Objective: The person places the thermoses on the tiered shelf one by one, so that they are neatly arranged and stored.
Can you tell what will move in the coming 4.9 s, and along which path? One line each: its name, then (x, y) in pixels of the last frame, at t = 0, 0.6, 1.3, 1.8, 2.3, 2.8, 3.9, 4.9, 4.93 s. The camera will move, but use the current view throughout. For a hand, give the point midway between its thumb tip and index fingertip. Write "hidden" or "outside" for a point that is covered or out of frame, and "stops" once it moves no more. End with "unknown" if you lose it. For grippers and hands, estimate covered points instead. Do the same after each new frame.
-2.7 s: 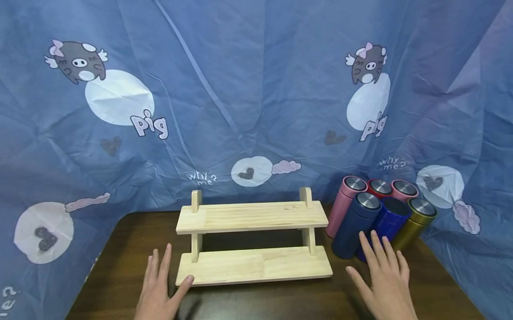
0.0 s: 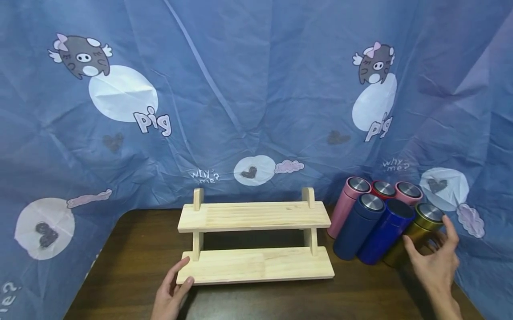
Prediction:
gold thermos: (414, 236) (422, 241) (420, 247) (406, 242) (378, 239) (355, 236) (307, 219) (269, 201) (267, 201)
right hand: (414, 225) (423, 231) (422, 238) (411, 235) (384, 229) (363, 228) (312, 206) (273, 189) (272, 188)

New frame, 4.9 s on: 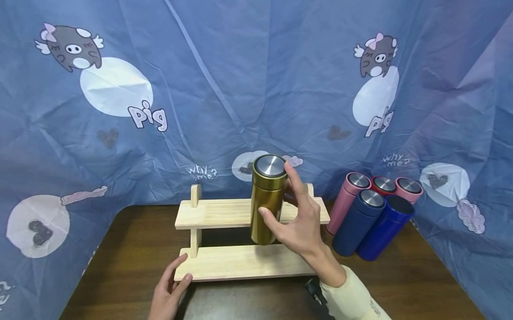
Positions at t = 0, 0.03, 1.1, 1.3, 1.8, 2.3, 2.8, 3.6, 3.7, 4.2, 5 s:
gold thermos: (267, 199) (265, 199) (227, 185) (221, 183) (213, 180) stops
right hand: (272, 186) (270, 185) (230, 170) (223, 168) (216, 166) (217, 168) (217, 175) (216, 176) (216, 177) (230, 179) (263, 203)

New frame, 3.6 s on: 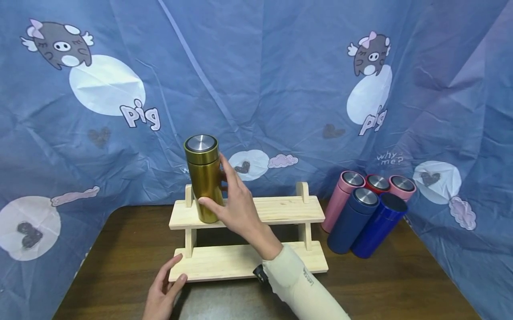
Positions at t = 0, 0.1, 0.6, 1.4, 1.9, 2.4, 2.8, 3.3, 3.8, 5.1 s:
right hand: (210, 176) (211, 176) (225, 179) (258, 202) (279, 211) (297, 216) (313, 215) (338, 203) (360, 197) (385, 200)

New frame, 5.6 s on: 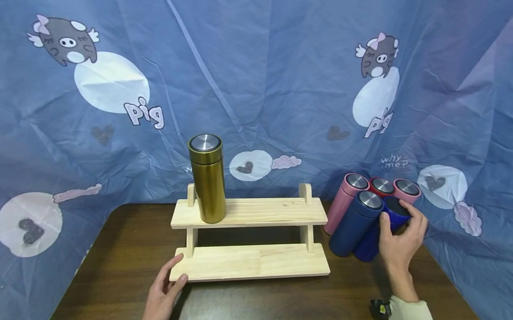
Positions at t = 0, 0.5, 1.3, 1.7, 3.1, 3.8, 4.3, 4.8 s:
glossy royal blue thermos: (379, 231) (382, 232) (393, 230) (393, 233) (351, 242) (329, 232) (319, 218) (302, 201)
right hand: (383, 205) (385, 204) (403, 202) (404, 203) (360, 211) (336, 202) (322, 185) (301, 164)

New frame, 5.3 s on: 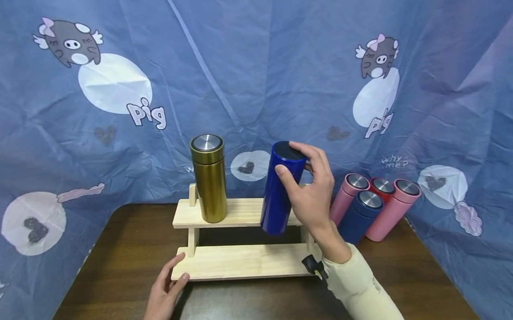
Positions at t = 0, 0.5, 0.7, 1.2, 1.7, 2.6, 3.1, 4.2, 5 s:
glossy royal blue thermos: (281, 188) (270, 179) (267, 177) (262, 178) stops
right hand: (279, 154) (268, 148) (267, 148) (261, 150) (259, 147) (264, 151) (271, 156) (300, 183) (305, 195)

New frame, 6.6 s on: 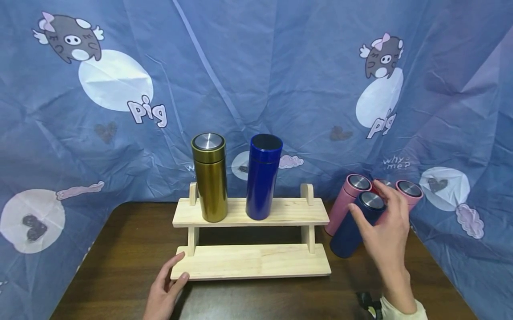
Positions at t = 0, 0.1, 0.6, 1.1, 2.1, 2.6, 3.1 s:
right hand: (355, 192) (357, 192) (354, 196) (354, 199) (354, 205) stops

